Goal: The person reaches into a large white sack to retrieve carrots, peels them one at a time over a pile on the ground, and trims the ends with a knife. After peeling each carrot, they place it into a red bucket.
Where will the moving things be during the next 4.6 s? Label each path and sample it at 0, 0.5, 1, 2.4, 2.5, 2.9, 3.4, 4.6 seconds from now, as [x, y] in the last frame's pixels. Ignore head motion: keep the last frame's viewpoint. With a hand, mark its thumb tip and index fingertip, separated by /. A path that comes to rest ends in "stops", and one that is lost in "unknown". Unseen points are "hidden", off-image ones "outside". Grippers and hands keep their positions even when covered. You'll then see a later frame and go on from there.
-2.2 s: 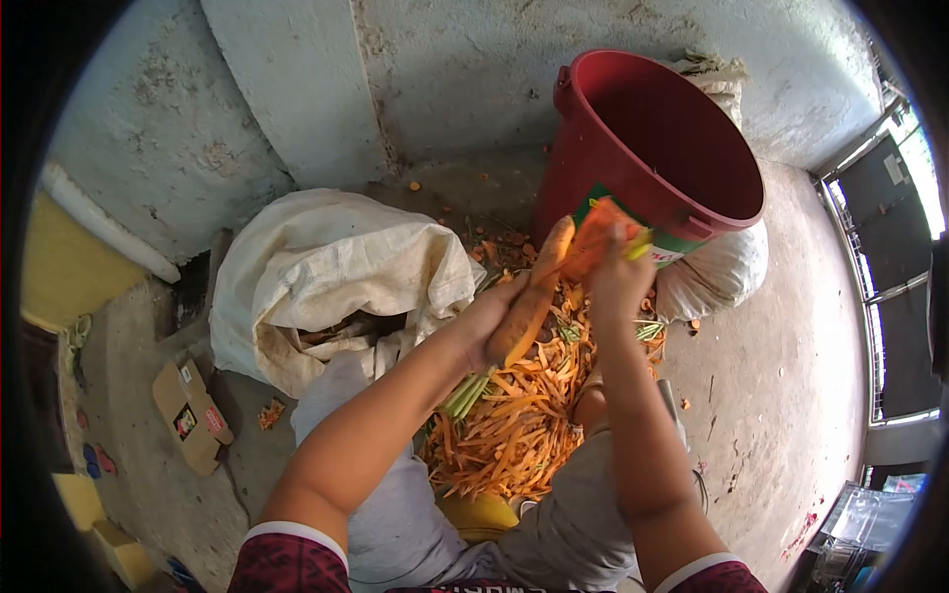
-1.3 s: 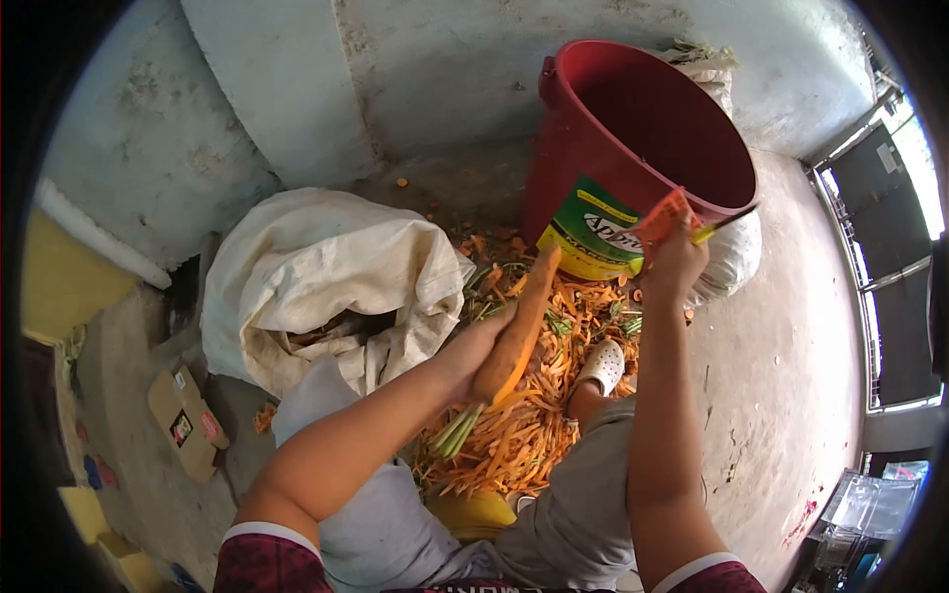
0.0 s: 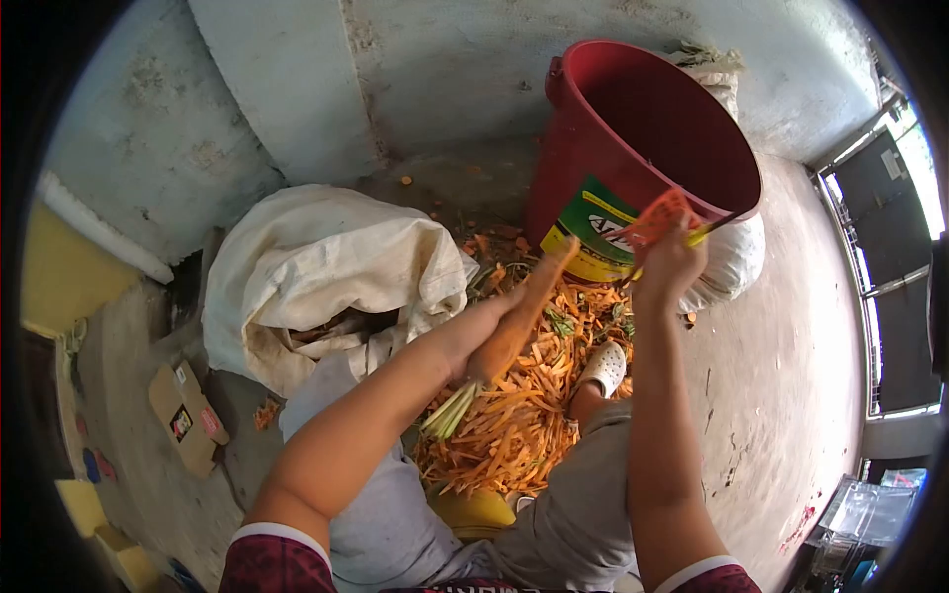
long carrot with green stalks: [519, 320] [510, 314] [537, 329] [511, 301] [509, 297] [517, 297] [516, 313] [521, 297]
orange plastic peeler: [652, 227] [522, 289] [654, 232] [640, 231] [592, 238] [522, 285] [647, 230] [624, 230]
yellow-handled knife: [704, 231] [571, 277] [699, 225] [691, 231] [643, 238] [565, 274] [697, 234] [662, 231]
left hand: [518, 282]/[540, 314] [515, 273]/[537, 282] [534, 303]/[551, 345] [507, 270]/[525, 296] [505, 270]/[528, 295] [512, 268]/[538, 280] [519, 283]/[535, 309] [526, 279]/[534, 288]
right hand: [676, 213]/[668, 216] [542, 262]/[556, 243] [680, 221]/[677, 224] [665, 216]/[654, 215] [612, 219]/[608, 221] [551, 260]/[568, 240] [667, 213]/[662, 211] [641, 211]/[650, 209]

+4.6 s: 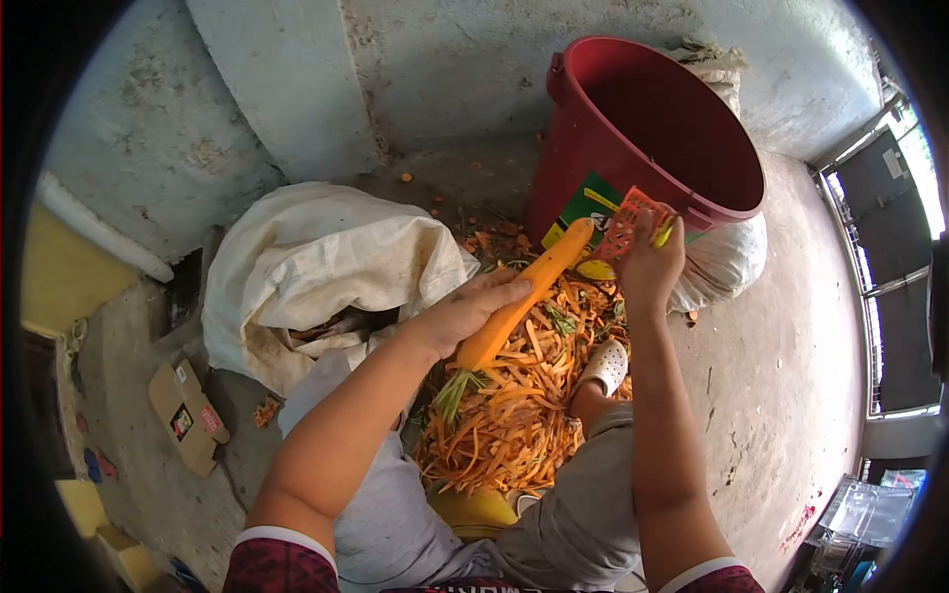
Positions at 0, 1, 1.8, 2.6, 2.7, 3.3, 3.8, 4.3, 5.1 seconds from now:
long carrot with green stalks: [522, 296] [519, 289] [491, 266] [522, 305] [513, 296] [515, 303] [491, 278] [501, 289] [477, 233]
orange plastic peeler: [627, 228] [650, 235] [558, 306] [664, 236] [643, 233] [634, 231] [591, 259] [549, 311] [504, 327]
yellow-handled knife: [666, 230] [697, 241] [565, 265] [711, 241] [689, 232] [686, 238] [616, 233] [561, 277] [529, 278]
left hand: [527, 278]/[536, 287] [543, 302]/[532, 290] [500, 273]/[486, 259] [530, 319]/[523, 296] [522, 311]/[513, 290] [525, 320]/[518, 299] [496, 294]/[484, 276] [511, 308]/[503, 290] [495, 227]/[503, 227]
right hand: [644, 209]/[653, 207] [668, 220]/[671, 220] [564, 275]/[567, 266] [684, 222]/[682, 223] [667, 218]/[667, 220] [662, 222]/[655, 223] [595, 235]/[591, 236] [548, 279]/[550, 269] [496, 300]/[487, 287]

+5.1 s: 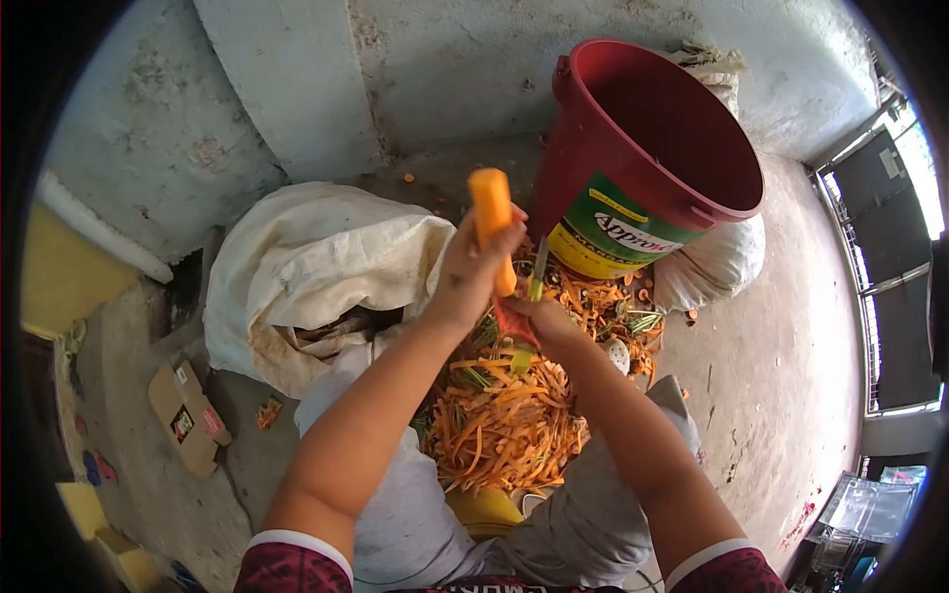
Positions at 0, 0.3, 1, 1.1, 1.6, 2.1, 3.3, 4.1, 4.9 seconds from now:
long carrot with green stalks: [495, 230] [463, 238] [517, 268] [525, 271] [535, 275] [550, 297] [539, 271] hidden hidden
orange plastic peeler: [515, 325] [548, 293] [589, 298] [583, 309] [582, 311] [589, 333] [605, 281] [607, 226] [602, 245]
yellow-handled knife: [538, 276] [575, 260] [603, 269] [595, 279] [598, 273] [599, 281] [629, 230] [656, 199] [647, 209]
large open white sack: [331, 288] [331, 288] [331, 288] [331, 288] [331, 288] [331, 288] [332, 282] [338, 264] [345, 276]
left hand: [515, 224]/[520, 224] [402, 200]/[463, 207] [532, 298]/[520, 281] [536, 297]/[527, 277] [544, 297]/[538, 278] [558, 326]/[545, 324] [479, 267]/[462, 245] [349, 228]/[346, 208] [363, 225]/[348, 205]
right hand: [507, 297]/[497, 285] [551, 272]/[544, 260] [595, 285]/[594, 263] [589, 292]/[587, 269] [587, 285]/[588, 264] [589, 288]/[587, 264] [603, 250]/[592, 261] [630, 197]/[609, 188] [617, 211]/[600, 210]

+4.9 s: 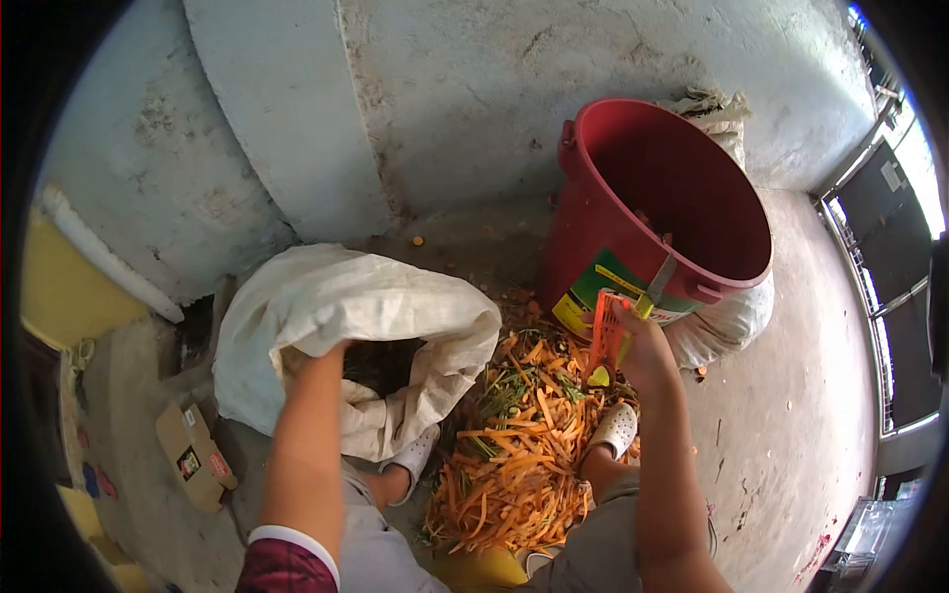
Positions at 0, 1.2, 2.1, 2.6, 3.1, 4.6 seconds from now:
thick dirty carrot: hidden hidden hidden [433, 415] [508, 410] [519, 401]
orange plastic peeler: [605, 334] [604, 359] [613, 358] [615, 386] [617, 421] [539, 440]
yellow-handled knife: [651, 295] [641, 318] [647, 332] [642, 360] [657, 372] [543, 404]
right hand: [620, 299]/[604, 297] [609, 330]/[607, 328] [620, 332]/[619, 329] [621, 367]/[625, 347] [625, 387]/[613, 388] [544, 436]/[549, 430]

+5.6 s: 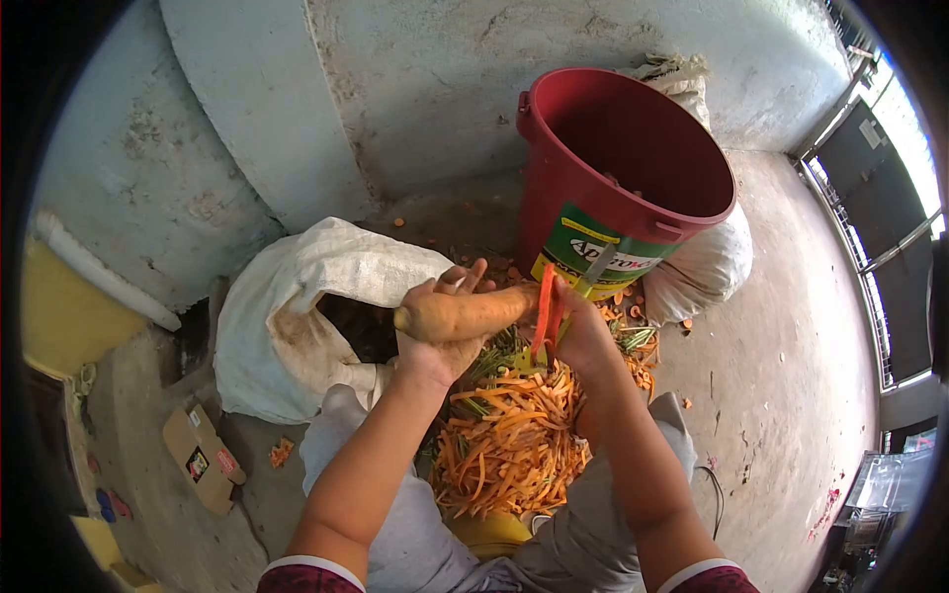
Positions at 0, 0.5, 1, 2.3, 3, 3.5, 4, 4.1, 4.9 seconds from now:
thick dirty carrot: [467, 314] [526, 340] [520, 326] [509, 332] [499, 329] [497, 336] [493, 327] [497, 332] [502, 337]
orange plastic peeler: [543, 314] [600, 285] [607, 284] [575, 357] [562, 359] [568, 353] [576, 350] [572, 352] [560, 370]
yellow-handled knife: [587, 282] [653, 257] [656, 252] [578, 319] [565, 313] [572, 316] [584, 313] [581, 312] [565, 324]
left hand: [430, 279]/[456, 272] [514, 324]/[538, 346] [511, 312]/[529, 327] [512, 353]/[501, 312] [507, 353]/[493, 319] [510, 360]/[499, 325] [509, 352]/[500, 320] [511, 358]/[500, 321] [495, 362]/[489, 317]
right hand: [565, 275]/[544, 276] [626, 248]/[604, 239] [623, 249]/[611, 247] [569, 327]/[576, 330] [555, 318]/[563, 326] [564, 319]/[565, 322] [570, 320]/[575, 323] [566, 318]/[571, 322] [554, 333]/[561, 340]

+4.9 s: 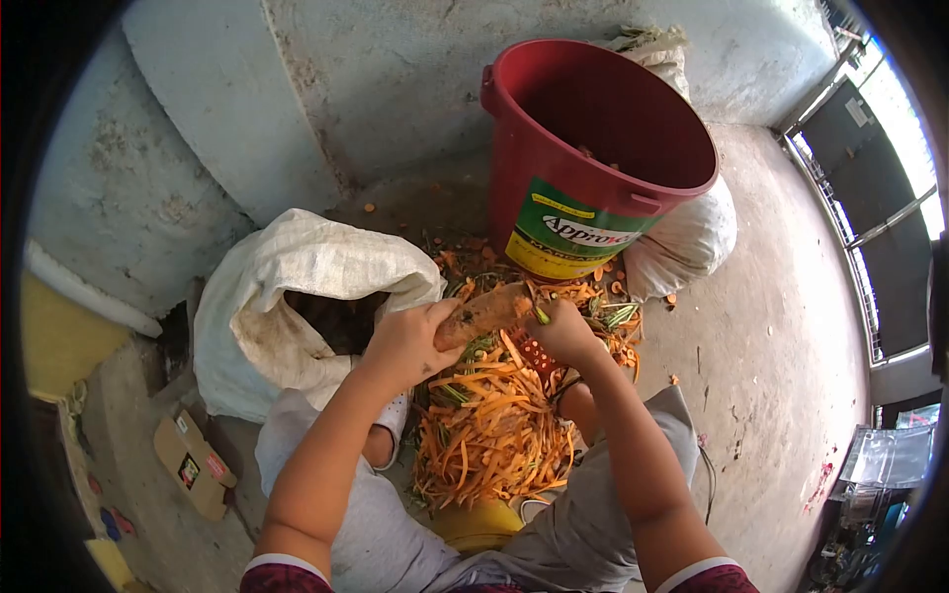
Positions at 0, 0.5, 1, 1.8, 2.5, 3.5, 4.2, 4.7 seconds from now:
thick dirty carrot: [467, 325] [489, 336] [460, 332] [498, 341] [471, 335] [491, 373] [473, 328] [496, 357]
orange plastic peeler: [534, 356] [514, 374] [542, 277] [523, 280] [524, 277] [632, 253] [470, 317] [599, 247]
yellow-handled knife: [537, 307] [561, 280] [586, 252] [566, 258] [576, 255] [674, 242] [522, 289] [639, 232]
left hand: [461, 351]/[453, 304] [493, 370]/[483, 325] [461, 299]/[480, 321] [494, 294]/[520, 309] [461, 304]/[487, 324] [487, 343]/[506, 356] [467, 288]/[497, 296] [488, 314]/[514, 340]
right hand: [525, 317]/[534, 324] [496, 340]/[499, 331] [555, 246]/[549, 261] [551, 249]/[557, 249] [547, 243]/[545, 250] [660, 236]/[657, 240] [491, 276]/[496, 275] [622, 234]/[631, 233]

